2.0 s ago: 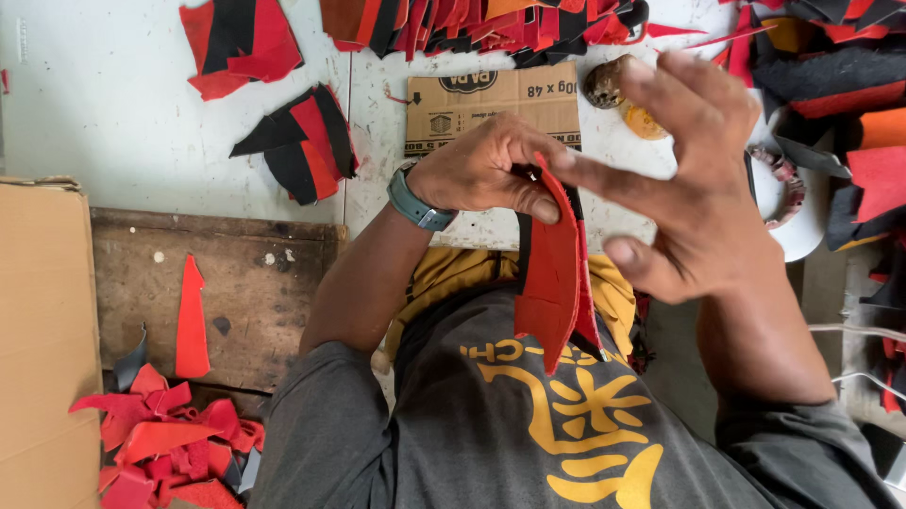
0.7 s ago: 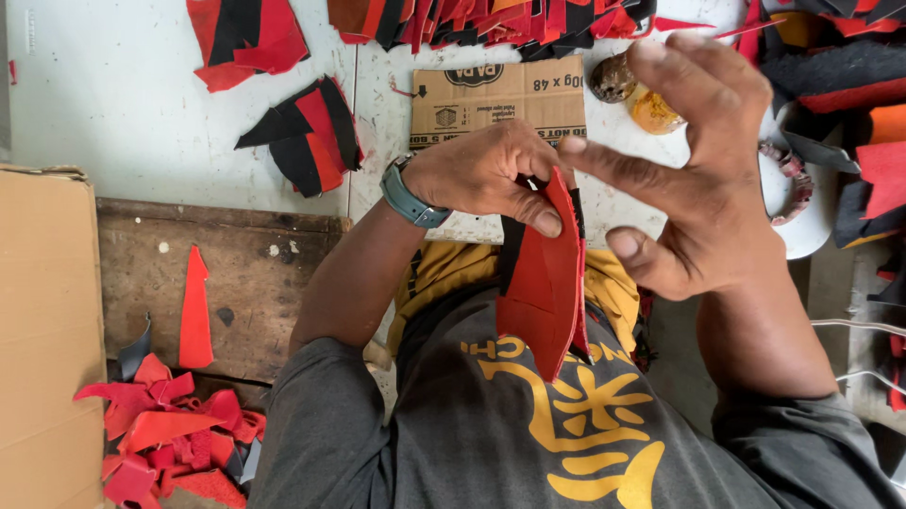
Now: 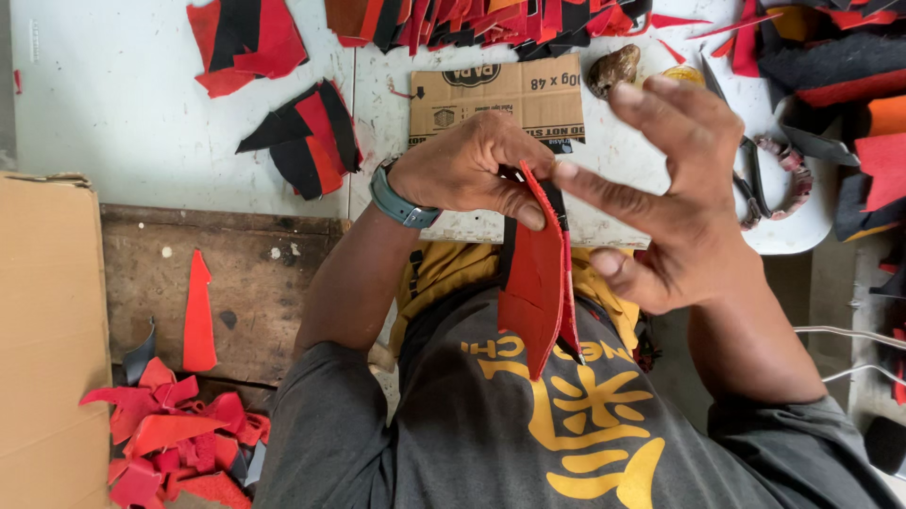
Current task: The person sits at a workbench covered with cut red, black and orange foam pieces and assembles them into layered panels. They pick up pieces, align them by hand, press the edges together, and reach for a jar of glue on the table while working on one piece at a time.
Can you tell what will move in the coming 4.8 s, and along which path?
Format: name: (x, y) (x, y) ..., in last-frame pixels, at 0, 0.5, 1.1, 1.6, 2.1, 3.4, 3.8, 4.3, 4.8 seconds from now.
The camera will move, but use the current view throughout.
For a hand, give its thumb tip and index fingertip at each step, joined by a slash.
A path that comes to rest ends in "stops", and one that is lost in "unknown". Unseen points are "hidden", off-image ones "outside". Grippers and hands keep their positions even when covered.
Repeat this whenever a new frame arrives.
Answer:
red and black layered patchwork panel: (538, 271) (550, 265) (552, 268) (548, 257) (551, 239) (563, 118) (585, 115) (587, 114) (582, 122)
left hand: (534, 227)/(554, 205) (545, 222)/(554, 201) (536, 227)/(549, 197) (536, 211)/(540, 194) (531, 201)/(536, 183) (517, 155)/(522, 148) (544, 160)/(547, 156) (547, 158)/(548, 157) (557, 168)/(540, 182)
right hand: (592, 262)/(567, 173) (611, 292)/(575, 222) (611, 278)/(566, 200) (589, 289)/(573, 214) (637, 257)/(643, 202) (683, 132)/(694, 101) (619, 196)/(625, 119) (608, 225)/(604, 160) (639, 201)/(645, 126)

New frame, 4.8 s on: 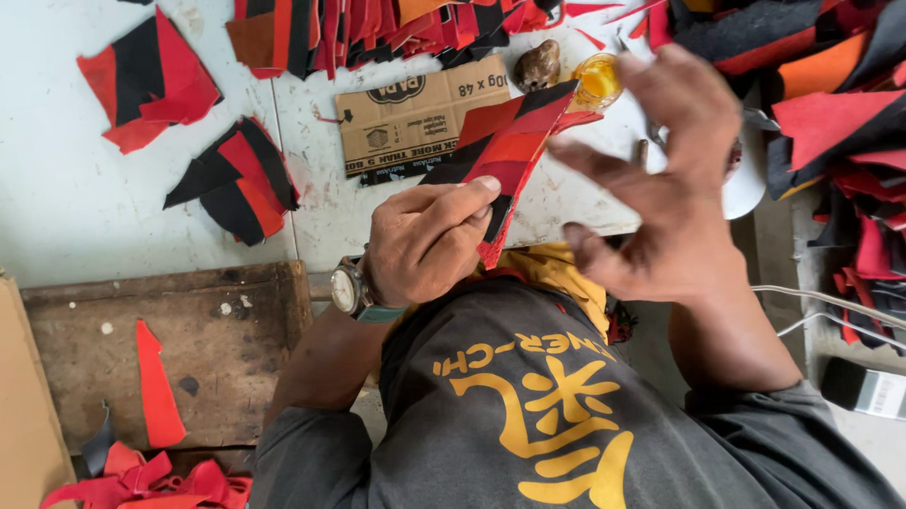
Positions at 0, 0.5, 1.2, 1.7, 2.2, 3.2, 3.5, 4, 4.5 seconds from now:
red and black layered patchwork panel: (503, 153) (515, 172) (498, 171) (486, 166) (485, 177) (520, 193) (525, 197) (510, 165) (499, 167)
left hand: (486, 201)/(471, 220) (494, 221)/(470, 243) (473, 205)/(463, 217) (467, 205)/(461, 210) (469, 224)/(460, 233) (477, 205)/(430, 217) (474, 201)/(428, 208) (495, 186)/(459, 204) (496, 182)/(460, 193)
right hand: (573, 224)/(565, 149) (638, 191)/(629, 99) (558, 273)/(533, 188) (515, 268)/(497, 191) (547, 233)/(538, 153) (594, 173)/(608, 144) (606, 172)/(629, 148) (528, 222)/(539, 142) (507, 244)/(511, 179)

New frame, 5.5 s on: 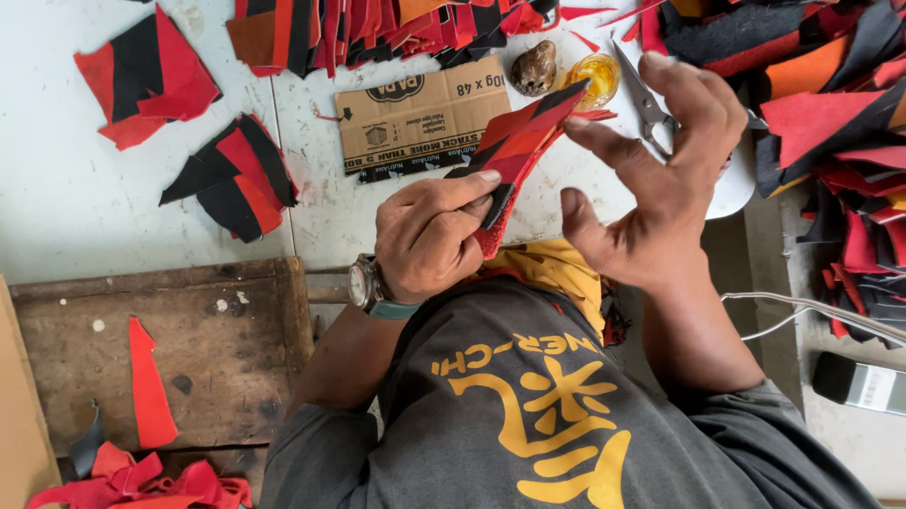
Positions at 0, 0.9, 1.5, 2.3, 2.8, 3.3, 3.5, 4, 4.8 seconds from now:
red and black layered patchwork panel: (517, 148) (466, 215) (85, 225) (105, 122) (94, 123) stops
layered striped panel with black triangle: (276, 33) (276, 33) (276, 33) (276, 33) outside outside outside outside (392, 87)
left hand: (484, 192)/(470, 216) (415, 218)/(398, 200) outside (79, 82)/(51, 49) (274, 75)/(261, 22) (253, 22)/(247, 13) (300, 43)/(279, 11) (314, 23)/(293, 4) (279, 44)/(287, 30)
right hand: (554, 191)/(572, 126) (660, 159)/(652, 64) (619, 134)/(600, 122) (551, 148)/(597, 94) (357, 82)/outside (327, 85)/outside (342, 90)/outside (400, 102)/outside (432, 73)/outside

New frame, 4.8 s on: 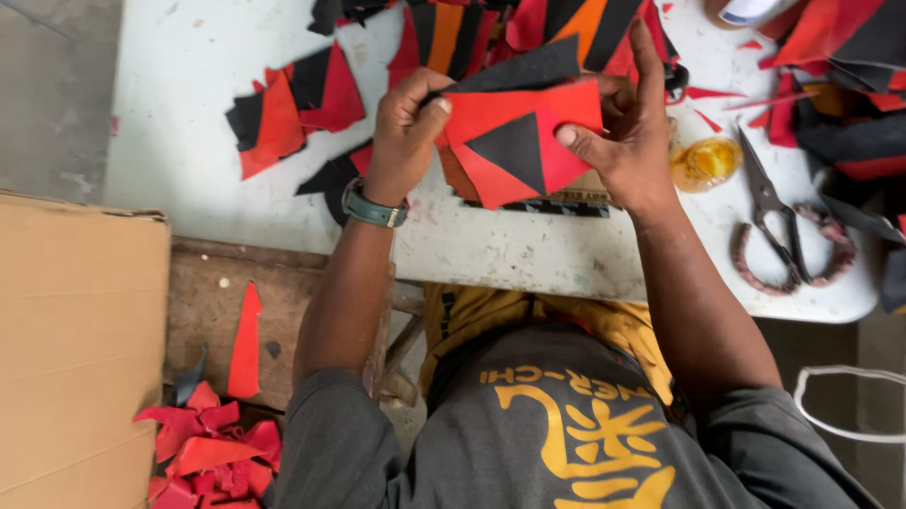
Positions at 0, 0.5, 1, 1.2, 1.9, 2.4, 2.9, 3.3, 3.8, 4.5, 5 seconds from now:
layered striped panel with black triangle: (521, 139) (582, 171) (589, 201) (592, 196) (607, 207) (625, 204) (630, 202) (631, 213) (623, 227) (559, 221) (598, 241)
left hand: (443, 93)/(451, 83) (561, 169)/(559, 140) (566, 185)/(567, 170) (578, 218)/(572, 182) (589, 199)/(584, 190) (569, 199)/(548, 179) (567, 190)/(555, 189) (590, 200)/(587, 184) (578, 199)/(579, 188) (536, 206)/(529, 196) (568, 194)/(557, 189)
right hand: (564, 135)/(649, 39) (649, 160)/(729, 106) (661, 180)/(696, 119) (658, 179)/(699, 123) (671, 192)/(738, 131) (694, 193)/(771, 137) (698, 198)/(781, 141) (694, 195)/(768, 148) (692, 204)/(779, 159) (687, 179)/(709, 144) (702, 206)/(719, 166)

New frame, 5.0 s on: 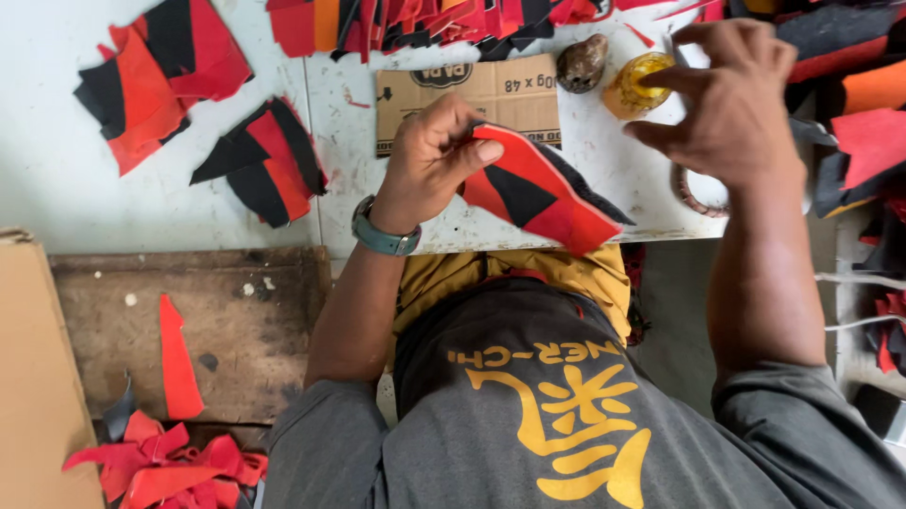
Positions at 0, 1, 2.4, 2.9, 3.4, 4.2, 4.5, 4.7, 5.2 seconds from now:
layered striped panel with black triangle: (538, 191) (573, 193) (592, 170) (580, 197) (562, 219) (537, 268) (534, 262) (536, 257) (537, 216)
left hand: (492, 148)/(482, 143) (524, 139)/(534, 125) (521, 133)/(508, 108) (553, 151)/(538, 135) (541, 151)/(530, 147) (534, 210)/(531, 186) (535, 206)/(530, 185) (532, 193)/(522, 172) (519, 163)/(505, 152)
right hand: (641, 136)/(655, 90) (605, 218)/(649, 173) (685, 162)/(782, 122) (628, 188)/(791, 109) (597, 221)/(679, 110) (608, 282)/(578, 182) (622, 311)/(583, 226) (619, 326)/(588, 254) (571, 269)/(601, 187)

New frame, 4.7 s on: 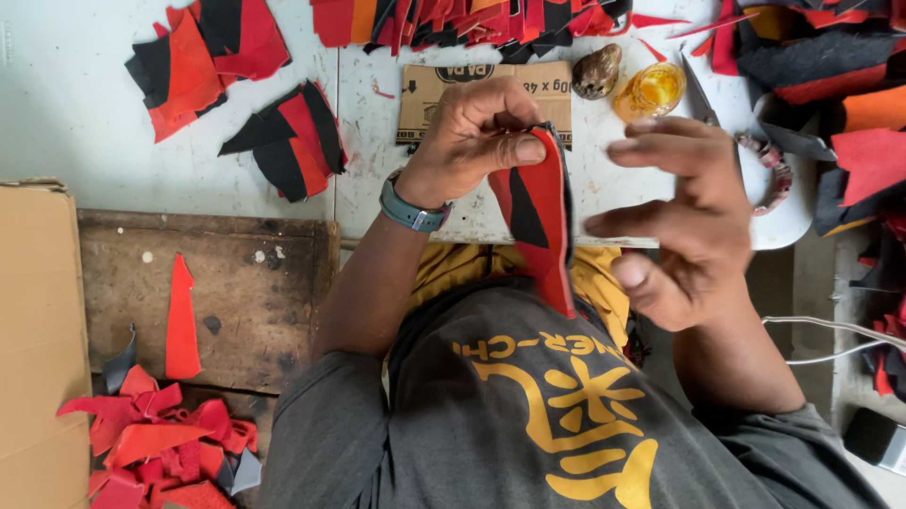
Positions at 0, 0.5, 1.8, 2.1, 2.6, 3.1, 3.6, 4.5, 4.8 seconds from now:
layered striped panel with black triangle: (538, 219) (542, 177) (496, 98) (510, 102) (571, 129) (573, 130) (569, 132) (557, 135) (547, 128)
left hand: (539, 154)/(531, 138) (529, 122)/(517, 115) (493, 128)/(495, 90) (504, 130)/(511, 96) (556, 148)/(565, 100) (559, 154)/(567, 109) (560, 154)/(566, 110) (544, 144)/(551, 104) (535, 140)/(543, 106)
right hand: (610, 259)/(586, 199) (570, 215)/(602, 129) (650, 125)/(664, 82) (639, 132)/(657, 93) (715, 172)/(718, 86) (681, 220)/(677, 156) (673, 203)/(748, 115) (640, 220)/(657, 130) (669, 246)/(638, 177)

